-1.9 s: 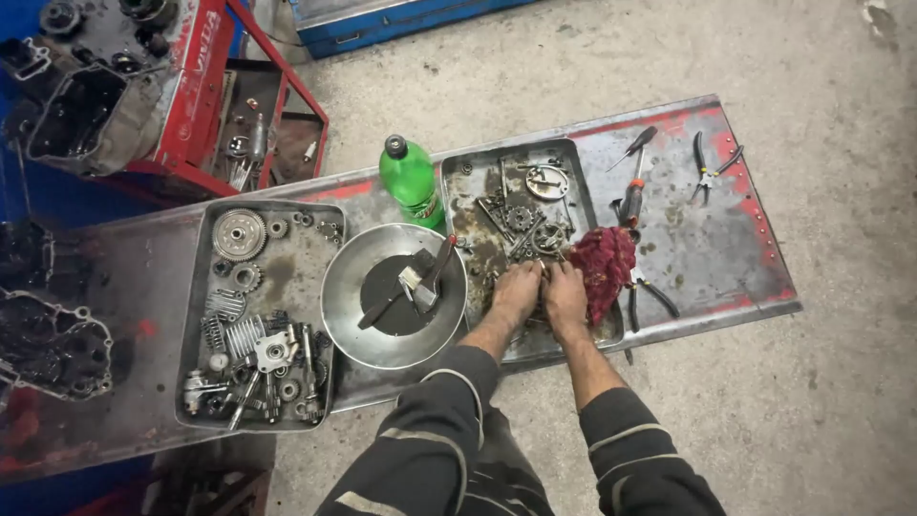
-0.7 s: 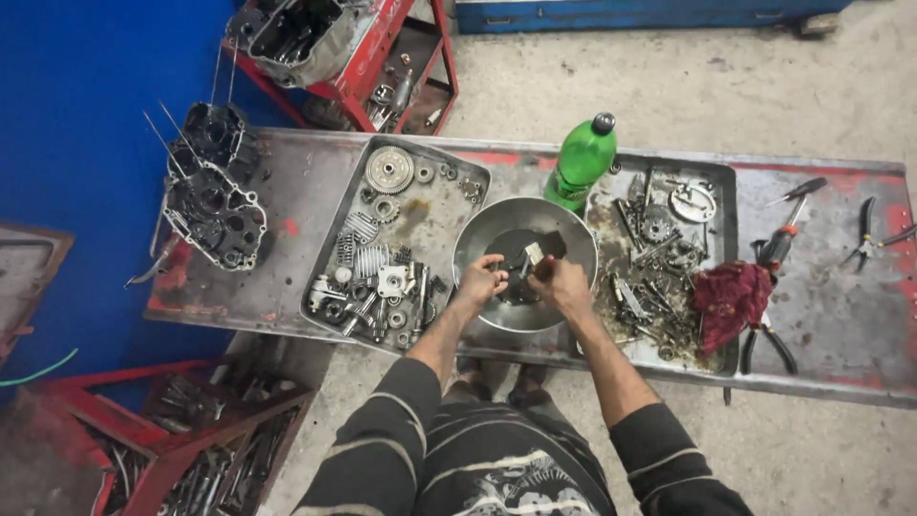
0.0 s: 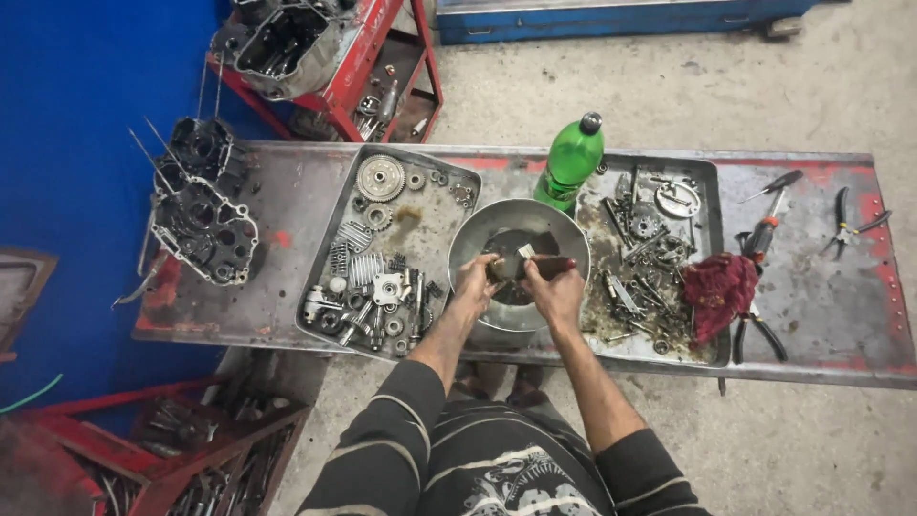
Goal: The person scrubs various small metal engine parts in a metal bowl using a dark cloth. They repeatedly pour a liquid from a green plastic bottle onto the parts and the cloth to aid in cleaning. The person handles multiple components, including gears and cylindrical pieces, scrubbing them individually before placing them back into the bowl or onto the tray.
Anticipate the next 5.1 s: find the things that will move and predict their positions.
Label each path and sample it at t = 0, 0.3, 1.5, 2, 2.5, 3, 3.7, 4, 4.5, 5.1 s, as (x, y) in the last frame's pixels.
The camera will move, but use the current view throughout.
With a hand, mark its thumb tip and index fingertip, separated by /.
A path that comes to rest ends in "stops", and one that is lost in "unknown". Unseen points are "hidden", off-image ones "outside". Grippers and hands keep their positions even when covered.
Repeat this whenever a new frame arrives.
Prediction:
green plastic bottle: (572, 161) (572, 161) (572, 161) (572, 161) (572, 161) (572, 161) (572, 161) (572, 161) (585, 154) (596, 153)
small cylindrical metal bushing: (496, 269) (493, 272) (498, 272) (496, 269) (502, 273) (502, 274) (501, 274) (499, 268) (499, 263) (510, 240)
left hand: (497, 253)/(498, 254) (487, 256)/(495, 260) (501, 282)/(504, 264) (498, 271)/(499, 270) (498, 260)/(504, 263) (503, 261)/(508, 269) (505, 262)/(508, 272) (499, 275)/(494, 253) (500, 257)/(510, 261) (513, 239)/(515, 236)
right hand: (521, 267)/(525, 263) (534, 276)/(537, 269) (516, 266)/(527, 252) (540, 279)/(544, 276) (532, 266)/(538, 252) (522, 284)/(533, 283) (521, 284)/(512, 268) (548, 270)/(549, 280) (557, 179)/(562, 175) (548, 189)/(581, 149)

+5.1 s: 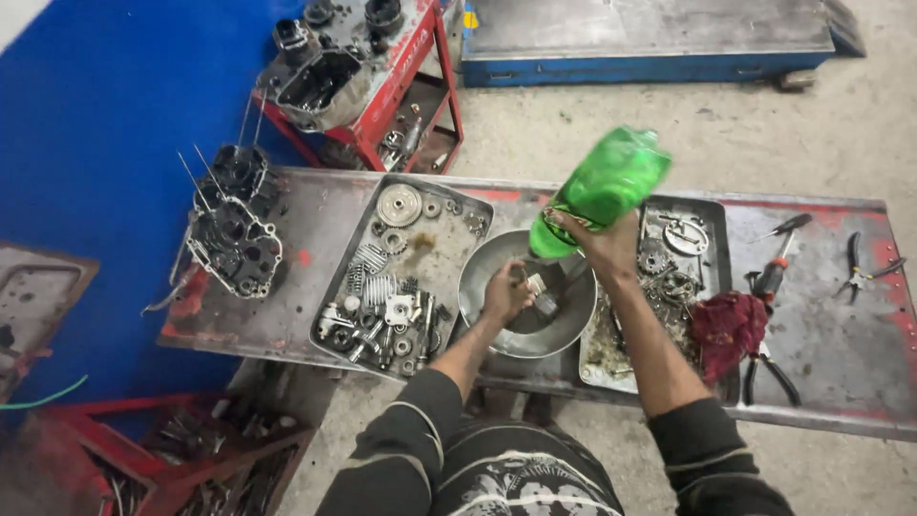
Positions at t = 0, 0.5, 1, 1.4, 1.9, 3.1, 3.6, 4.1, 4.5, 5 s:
green plastic bottle: (602, 192) (638, 227) (666, 236) (680, 243) (690, 241) (639, 243) (567, 206) (579, 203) stops
small cylindrical metal bushing: (520, 271) (529, 279) (526, 280) (526, 283) (528, 293) (525, 259) (523, 255) (535, 252) (572, 276) (558, 299)
left hand: (523, 270)/(525, 267) (535, 285)/(536, 269) (530, 303)/(526, 268) (531, 297)/(525, 270) (528, 303)/(529, 290) (532, 272)/(530, 255) (525, 272)/(526, 254) (538, 264)/(536, 246) (567, 283)/(578, 270) (554, 312)/(552, 275)
right hand: (554, 222)/(585, 187) (585, 242)/(631, 212) (600, 248)/(663, 222) (609, 257)/(678, 229) (616, 257)/(689, 231) (655, 221)/(639, 234) (589, 198)/(564, 202) (610, 219)/(564, 223) (565, 277)/(570, 271) (558, 300)/(563, 298)

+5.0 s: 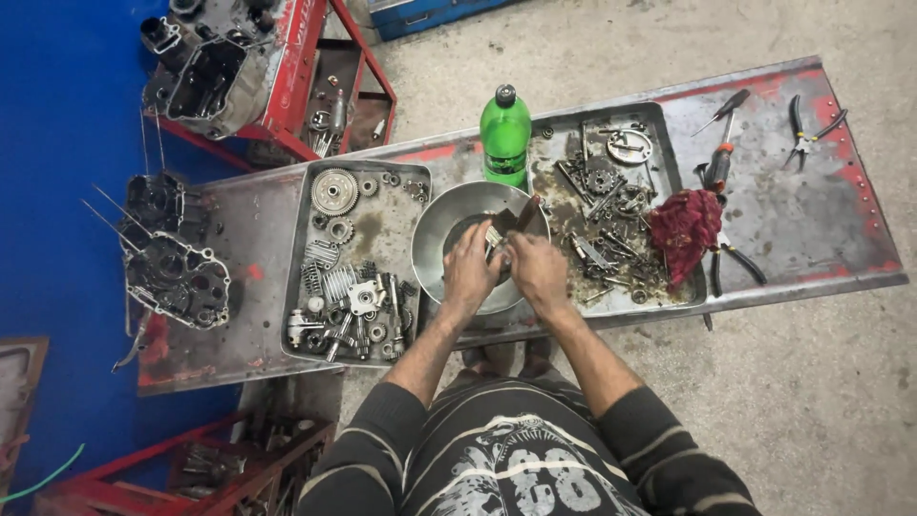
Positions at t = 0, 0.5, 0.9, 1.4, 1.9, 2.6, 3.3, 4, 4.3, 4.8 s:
brown-handled paintbrush: (523, 221) (523, 221) (523, 221) (523, 221) (523, 221) (518, 222) (511, 224) (512, 243) (506, 238) (485, 226)
small cylindrical metal bushing: (503, 244) (423, 263) hidden hidden hidden hidden hidden hidden hidden hidden
small toothed metal gear: hidden hidden hidden hidden hidden (573, 200) (460, 255) (454, 242) (446, 248) (449, 254)
thin metal pin: hidden hidden hidden hidden hidden (548, 185) (481, 254) hidden hidden hidden
left hand: (501, 258)/(490, 221) (418, 276)/(423, 261) (408, 275)/(406, 263) (587, 206)/(588, 194) (575, 184)/(577, 176) (553, 191)/(556, 197) (467, 260)/(458, 248) (447, 238)/(445, 235) (448, 231)/(438, 234) (438, 234)/(449, 242)
right hand: (503, 245)/(508, 242) (448, 273)/(445, 261) (464, 270)/(463, 264) (599, 199)/(606, 190) (602, 189)/(608, 161) (576, 201)/(581, 196) (497, 220)/(506, 211) (478, 247)/(484, 231) (477, 245)/(482, 227) (477, 233)/(468, 215)

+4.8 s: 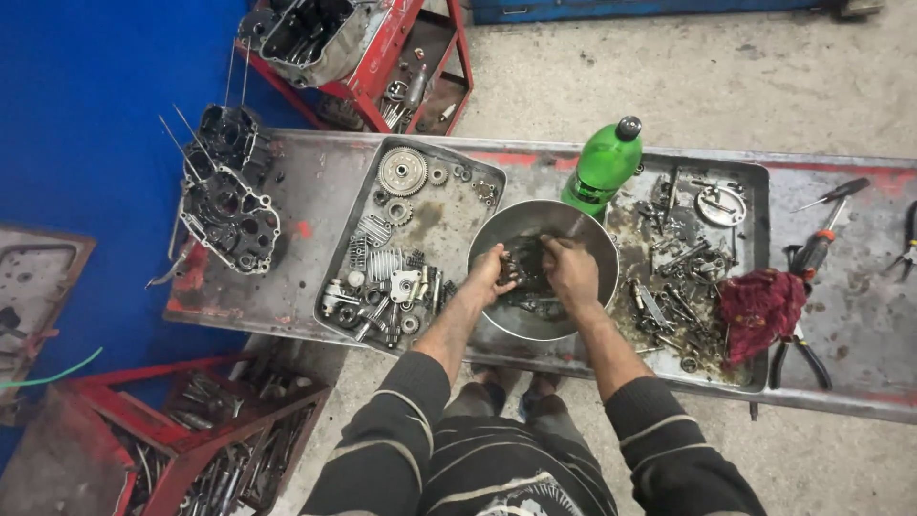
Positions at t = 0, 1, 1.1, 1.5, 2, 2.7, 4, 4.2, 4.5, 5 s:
brown-handled paintbrush: (553, 251) (554, 261) (552, 259) (551, 269) (561, 266) (558, 257) (569, 254) (566, 258) stops
small toothed metal gear: (507, 268) (513, 264) (514, 264) (516, 258) (517, 268) (519, 261) (512, 260) (525, 258) (532, 259) (533, 257)
left hand: (502, 245)/(509, 256) (505, 242)/(509, 252) (505, 242)/(506, 252) (507, 228)/(526, 243) (515, 251)/(519, 250) (521, 240)/(525, 247) (501, 240)/(521, 244) (520, 238)/(532, 248) (530, 238)/(541, 251) (529, 232)/(542, 246)
right hand: (549, 260)/(544, 238) (553, 256)/(552, 236) (551, 265)/(551, 251) (520, 276)/(530, 267) (560, 258)/(557, 242) (550, 259)/(556, 248) (553, 253)/(565, 262) (548, 248)/(557, 243) (546, 256)/(557, 247) (541, 253)/(559, 250)

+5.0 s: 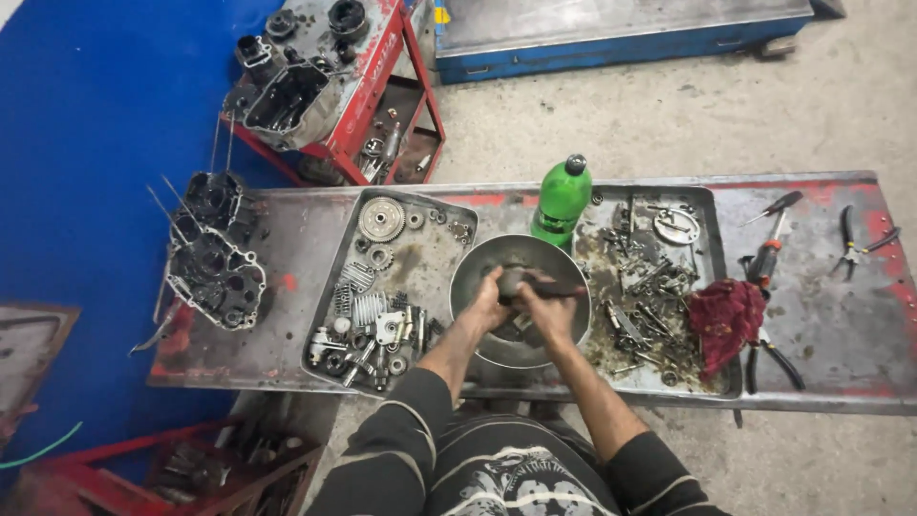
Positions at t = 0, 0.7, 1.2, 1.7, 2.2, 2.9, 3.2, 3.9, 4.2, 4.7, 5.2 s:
brown-handled paintbrush: (543, 288) (529, 291) (532, 300) (526, 301) (531, 300) (535, 296) (544, 290) (554, 287) (556, 290) (552, 279) (544, 292)
small toothed metal gear: (509, 285) (496, 283) (498, 287) (496, 288) (497, 288) (498, 292) (496, 290) (493, 291) stops
left hand: (502, 262)/(517, 275) (481, 266)/(502, 269) (488, 269)/(505, 269) (487, 273)/(505, 272) (485, 275)/(505, 274) (496, 270)/(504, 278) (488, 267)/(498, 277) (507, 324)/(504, 289) (497, 315)/(499, 299) (502, 301)/(498, 287) (507, 305)/(499, 287)
right hand: (512, 278)/(529, 276) (514, 296)/(519, 285) (510, 304)/(515, 290) (503, 309)/(510, 293) (505, 307)/(510, 294) (521, 300)/(520, 285) (534, 289)/(539, 281) (557, 290)/(558, 300) (555, 302)/(559, 311) (538, 268)/(554, 269) (533, 293)/(538, 276)

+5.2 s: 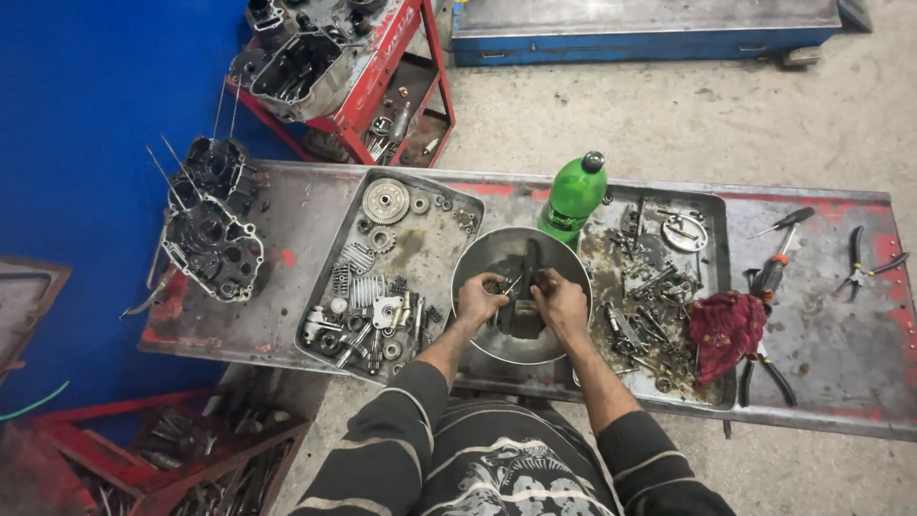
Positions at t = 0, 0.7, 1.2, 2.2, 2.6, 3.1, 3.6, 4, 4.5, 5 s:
green plastic bottle: (573, 196) (573, 196) (573, 196) (573, 196) (573, 196) (573, 196) (573, 196) (573, 196) (604, 194) (612, 204)
small toothed metal gear: (491, 290) hidden hidden hidden hidden hidden (490, 289) (509, 299) (514, 303) (517, 288)
thin metal pin: (512, 285) hidden hidden hidden hidden (496, 296) (515, 293) hidden hidden hidden
left hand: (508, 300)/(501, 281) (502, 293)/(504, 302) (495, 298)/(495, 299) (494, 298)/(495, 304) (494, 304)/(490, 299) (485, 304)/(490, 301) (515, 289)/(506, 285) (501, 283)/(509, 280) (513, 292)/(514, 290) (519, 283)/(509, 277)
right hand: (535, 290)/(541, 272) (535, 288)/(540, 271) (543, 285)/(548, 273) (518, 293)/(527, 285) (507, 288)/(520, 279) (535, 285)/(554, 274) (526, 299)/(529, 297) (519, 281)/(511, 266) (577, 189)/(586, 185) (560, 246)/(601, 205)

